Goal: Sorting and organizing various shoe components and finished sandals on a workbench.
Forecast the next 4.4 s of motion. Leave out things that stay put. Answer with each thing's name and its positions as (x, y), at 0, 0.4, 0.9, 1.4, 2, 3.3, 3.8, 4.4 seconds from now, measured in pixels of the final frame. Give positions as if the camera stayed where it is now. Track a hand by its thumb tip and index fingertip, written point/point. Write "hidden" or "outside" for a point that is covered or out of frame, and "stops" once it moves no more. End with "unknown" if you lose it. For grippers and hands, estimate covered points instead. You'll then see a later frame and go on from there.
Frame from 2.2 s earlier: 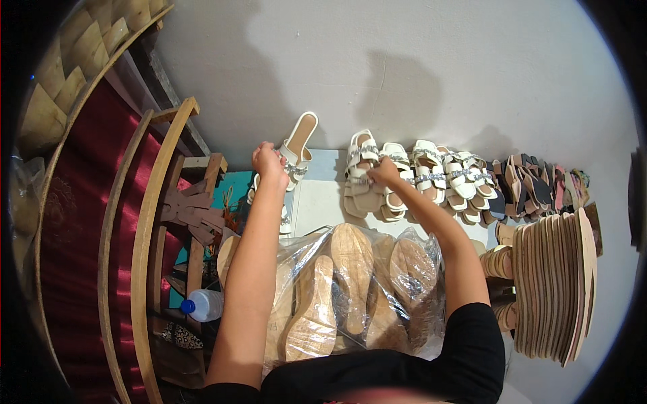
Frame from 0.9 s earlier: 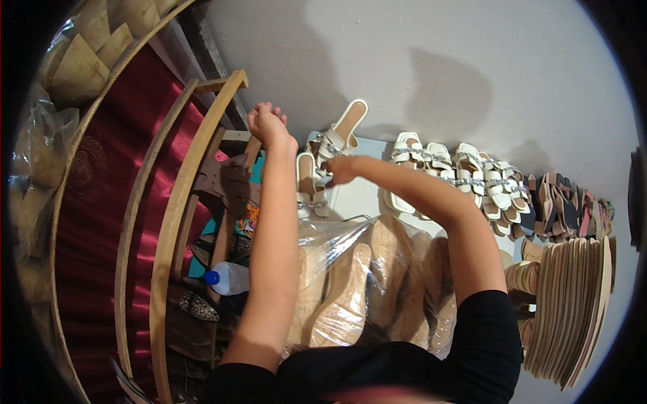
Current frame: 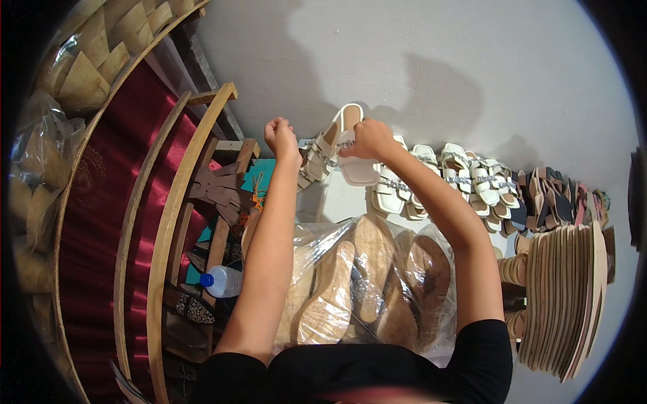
white sandal with rhinestone strap: (355, 144) (344, 139) (374, 109) (373, 107) (427, 101) (389, 188) (386, 188) (420, 164)
white sandal with rhinestone strap: (323, 151) (323, 151) (335, 142) (331, 141) (350, 94) (325, 177) (325, 177) (368, 117)
left hand: (284, 121)/(281, 119) (216, 66)/(220, 60) (324, 138)/(325, 127) (334, 147)/(331, 138) (341, 111)/(303, 81) (274, 147)/(288, 141) (300, 154)/(305, 144) (345, 80)/(327, 66)
right hand: (341, 155)/(361, 140) (355, 165)/(362, 151) (381, 145)/(387, 133) (361, 149)/(393, 126) (404, 119)/(412, 119) (407, 224)/(432, 162) (389, 222)/(425, 163) (422, 197)/(427, 129)

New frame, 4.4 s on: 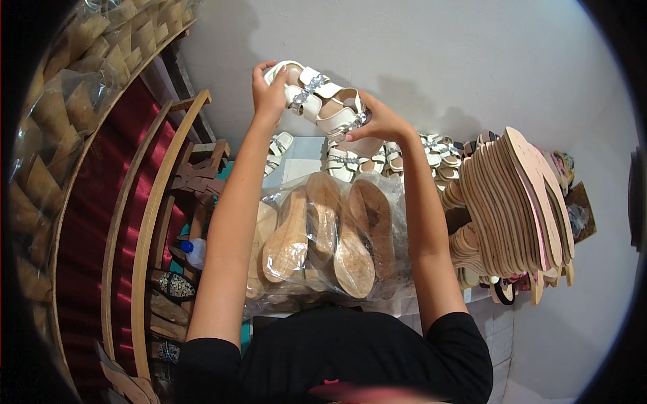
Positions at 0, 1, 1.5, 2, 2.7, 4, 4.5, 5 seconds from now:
white sandal with rhinestone strap: (342, 114) (372, 151) stops
white sandal with rhinestone strap: (302, 89) (371, 131) stops
nested pair of white sandals: (276, 151) (276, 151) (276, 151) (276, 151) (272, 152) (310, 100) (300, 121) (337, 129)
left hand: (287, 69)/(276, 63) (287, 137)/(277, 131) (205, 84)/(203, 80) (267, 130)/(264, 128) (256, 161)/(248, 166) (265, 97)/(289, 100) (277, 113)/(279, 113) (282, 123)/(285, 123)
right hand: (348, 139)/(350, 96) (366, 151)/(383, 138) (364, 165)/(375, 146) (359, 162)/(371, 144) (361, 164)/(373, 146) (354, 79)/(356, 78) (335, 140)/(327, 99) (341, 141)/(359, 124)

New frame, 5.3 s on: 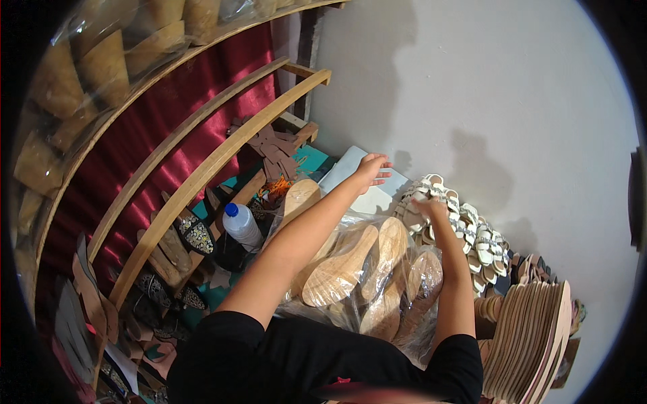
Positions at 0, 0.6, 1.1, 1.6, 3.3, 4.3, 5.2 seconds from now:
left hand: (387, 158)/(387, 159) (391, 165)/(390, 167) (393, 170)/(392, 169) (418, 142)/(424, 142) unknown
right hand: (415, 199)/(443, 196) (411, 222)/(427, 195) (418, 224)/(418, 189) (427, 202)/(433, 192) (369, 338)/(389, 332) unknown

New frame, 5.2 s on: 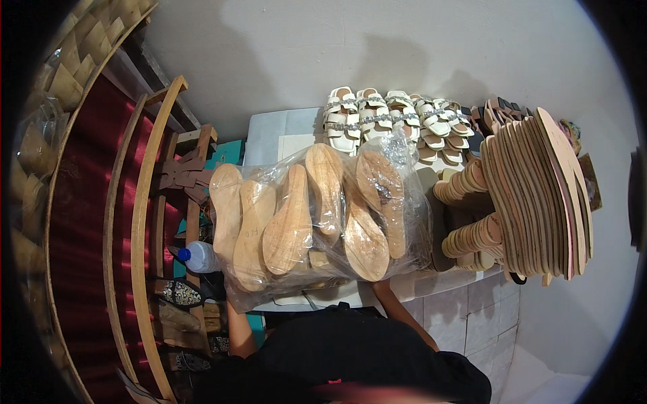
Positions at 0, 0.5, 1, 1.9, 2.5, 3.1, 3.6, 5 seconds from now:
plastic bag of wooden soles: hidden (311, 212) (315, 221) (359, 261) stops
stack of floral wedges with black sole: (523, 254) (523, 254) (523, 254) (523, 254) (525, 238) (516, 237) (517, 238) (506, 220)

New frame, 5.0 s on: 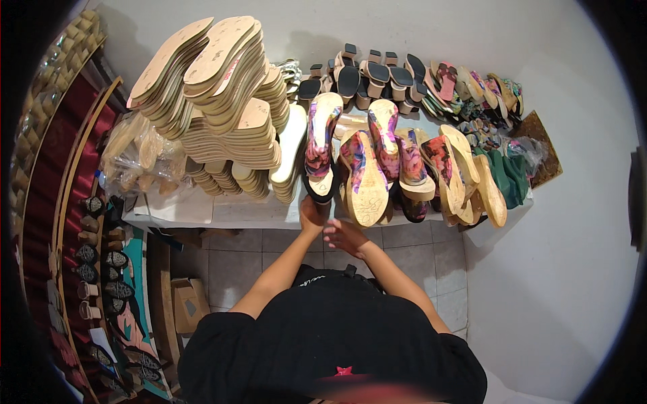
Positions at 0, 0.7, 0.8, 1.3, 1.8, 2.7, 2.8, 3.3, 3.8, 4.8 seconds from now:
left hand: (328, 208)/(320, 196) (358, 218)/(350, 199) (360, 218)/(347, 194) (353, 206)/(348, 194) (342, 197)/(348, 189) (352, 207)/(345, 192) (356, 211)/(346, 192) (355, 216)/(344, 192) (364, 209)/(342, 186) (354, 207)/(341, 194)
right hand: (335, 217)/(329, 222) (379, 218)/(390, 212) (379, 218)/(389, 212) (379, 218)/(371, 222) (377, 217)/(371, 219) (377, 218)/(386, 215) (380, 221)/(388, 219) (400, 230)/(410, 228) (376, 218)/(376, 216) (368, 217)/(364, 218)

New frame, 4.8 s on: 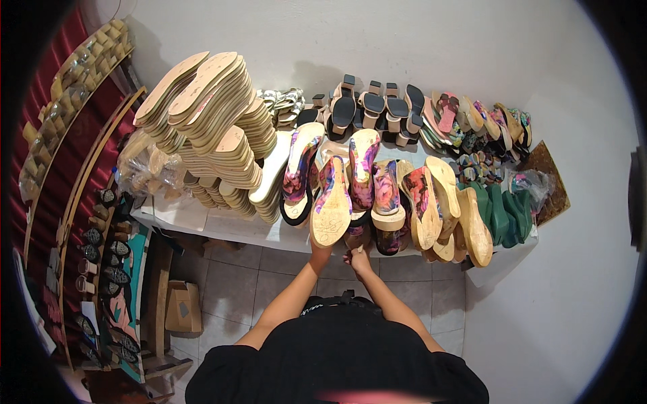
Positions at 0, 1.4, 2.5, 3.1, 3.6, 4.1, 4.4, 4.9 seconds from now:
left hand: (337, 235)/(327, 222) (334, 232)/(330, 222) (335, 229)/(332, 220) (336, 228)/(330, 216) (338, 237)/(325, 228) (391, 251)/(372, 239) (395, 247)/(385, 234) (392, 241)/(384, 230)
right hand: (352, 247)/(348, 248) (348, 245)/(348, 243) (348, 243)/(349, 238) (348, 244)/(351, 239) (367, 258)/(371, 250) (392, 249)/(399, 245) (392, 249)/(398, 243) (389, 244)/(389, 242)

